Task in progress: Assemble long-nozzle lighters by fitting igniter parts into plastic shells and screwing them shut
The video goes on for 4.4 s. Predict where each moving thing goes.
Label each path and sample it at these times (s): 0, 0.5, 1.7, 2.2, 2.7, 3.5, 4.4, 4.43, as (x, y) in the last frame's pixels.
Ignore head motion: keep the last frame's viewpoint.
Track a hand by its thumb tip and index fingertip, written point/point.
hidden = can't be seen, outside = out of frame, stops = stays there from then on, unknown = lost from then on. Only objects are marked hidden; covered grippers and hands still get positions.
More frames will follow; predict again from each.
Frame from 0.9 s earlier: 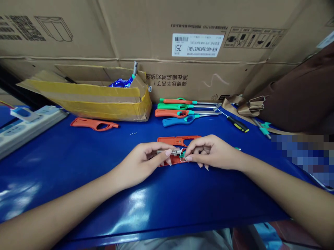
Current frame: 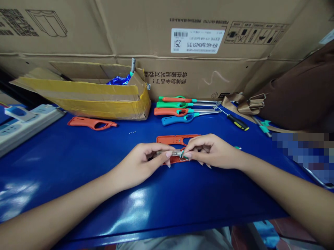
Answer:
left hand: (175, 153)/(180, 154) (176, 154)/(180, 154) (176, 154)/(181, 154) (177, 154)/(181, 156) (177, 152)/(181, 152) (174, 153)/(178, 156) (168, 161)/(171, 160) (168, 161)/(172, 160)

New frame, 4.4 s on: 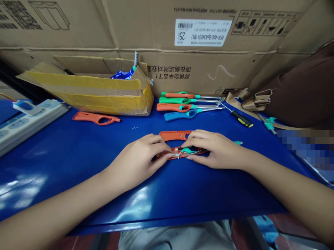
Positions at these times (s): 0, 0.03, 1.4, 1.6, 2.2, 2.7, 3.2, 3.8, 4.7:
orange lighter shell with metal nozzle and green trigger: (178, 155) (179, 155) (178, 155) (179, 155) (180, 154) (180, 155) (183, 154) (186, 151) (187, 151)
left hand: (171, 155)/(174, 155) (171, 156)/(174, 155) (170, 156)/(178, 157) (170, 157)/(178, 158) (170, 156)/(178, 154) (169, 158)/(175, 158) (172, 157)/(178, 153) (172, 161)/(191, 156) (170, 161)/(191, 156)
right hand: (190, 156)/(183, 150) (190, 156)/(183, 150) (183, 151)/(180, 149) (183, 150)/(182, 150) (189, 153)/(182, 150) (185, 152)/(182, 151) (196, 138)/(192, 140) (202, 153)/(199, 155) (200, 147)/(196, 148)

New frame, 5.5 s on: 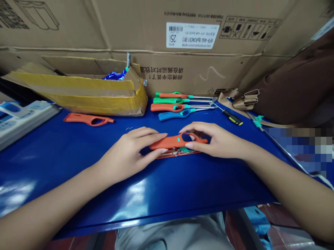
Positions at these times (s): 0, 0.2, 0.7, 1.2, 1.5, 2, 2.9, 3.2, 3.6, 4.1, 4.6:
orange lighter shell with metal nozzle and green trigger: (177, 153) (177, 154) (175, 154) (175, 155) (176, 154) (175, 152) (175, 142) (174, 140) (172, 138) (172, 149) (172, 152)
orange lighter shell cover half: (176, 142) (177, 146) (175, 150) (175, 150) (176, 150) (176, 149) (175, 139) (174, 137) (172, 141) (172, 147) (172, 149)
left hand: (164, 149)/(168, 136) (169, 155)/(171, 142) (167, 157)/(171, 146) (166, 158)/(170, 149) (164, 157)/(166, 147) (166, 156)/(171, 151) (157, 145)/(163, 140) (156, 144)/(162, 140) (165, 141)/(160, 150) (169, 157)/(175, 146) (170, 162)/(175, 152)
right hand: (188, 141)/(181, 130) (188, 154)/(182, 142) (186, 155)/(180, 146) (184, 156)/(180, 147) (186, 156)/(180, 148) (185, 154)/(181, 153) (192, 146)/(188, 144) (191, 143)/(185, 139) (193, 139)/(185, 135) (187, 147)/(177, 141) (184, 152)/(178, 149)

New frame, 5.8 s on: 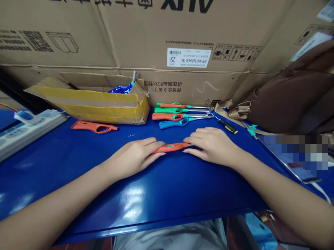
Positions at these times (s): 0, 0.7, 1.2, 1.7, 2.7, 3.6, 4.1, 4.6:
orange lighter shell cover half: (170, 146) (169, 149) (166, 149) (167, 150) (175, 146) (177, 147) (171, 152) (172, 151)
black and yellow screwdriver: (228, 126) (228, 126) (228, 126) (228, 126) (228, 126) (219, 110) (159, 135) (157, 130)
left hand: (163, 155)/(167, 147) (164, 157)/(167, 152) (163, 157)/(164, 154) (164, 158)/(161, 162) (161, 152)/(164, 144) (164, 153)/(167, 144) (165, 158)/(169, 151) (163, 159)/(169, 150)
right hand: (186, 150)/(186, 143) (186, 152)/(183, 146) (190, 148)/(186, 146) (188, 150)/(185, 150) (195, 144)/(197, 136) (215, 116)/(215, 113) (157, 137)/(156, 137) (155, 133)/(154, 131)

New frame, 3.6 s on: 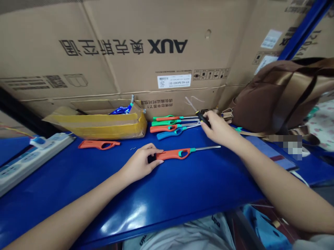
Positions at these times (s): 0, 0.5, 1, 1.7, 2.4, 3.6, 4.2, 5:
orange lighter shell with metal nozzle and green trigger: (173, 156) (169, 161) (170, 160) (179, 163) stops
orange lighter shell cover half: (173, 153) (168, 159) (169, 158) (179, 161) stops
black and yellow screwdriver: (204, 119) (157, 145) (154, 141) (182, 132) (182, 135) (181, 141) (186, 130) (178, 142)
tiny silver screw: (135, 147) (135, 147) (138, 148) (169, 156) (170, 160) (171, 172) hidden hidden
left hand: (163, 161)/(165, 153) (164, 165)/(167, 158) (162, 165)/(167, 157) (171, 171)/(174, 160) (169, 165)/(168, 166) (171, 174)/(171, 177) (174, 171)/(176, 159) (175, 173)/(177, 162)
right hand: (201, 124)/(202, 121) (155, 147)/(154, 147) (153, 143)/(152, 142) (181, 124)/(182, 129) (181, 127)/(182, 132) (176, 141)/(175, 143) (180, 132)/(186, 113) (173, 150)/(173, 131)

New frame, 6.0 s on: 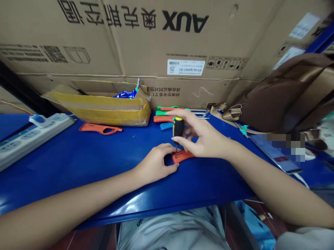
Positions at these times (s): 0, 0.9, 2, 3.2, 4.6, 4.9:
black and yellow screwdriver: (178, 130) (193, 133) (196, 133) (194, 140) (196, 133) (194, 134)
right hand: (175, 141)/(165, 119) (182, 140)/(180, 122) (189, 132)/(185, 125) (189, 144)/(183, 130) (182, 140)/(181, 123) (180, 142)/(178, 126)

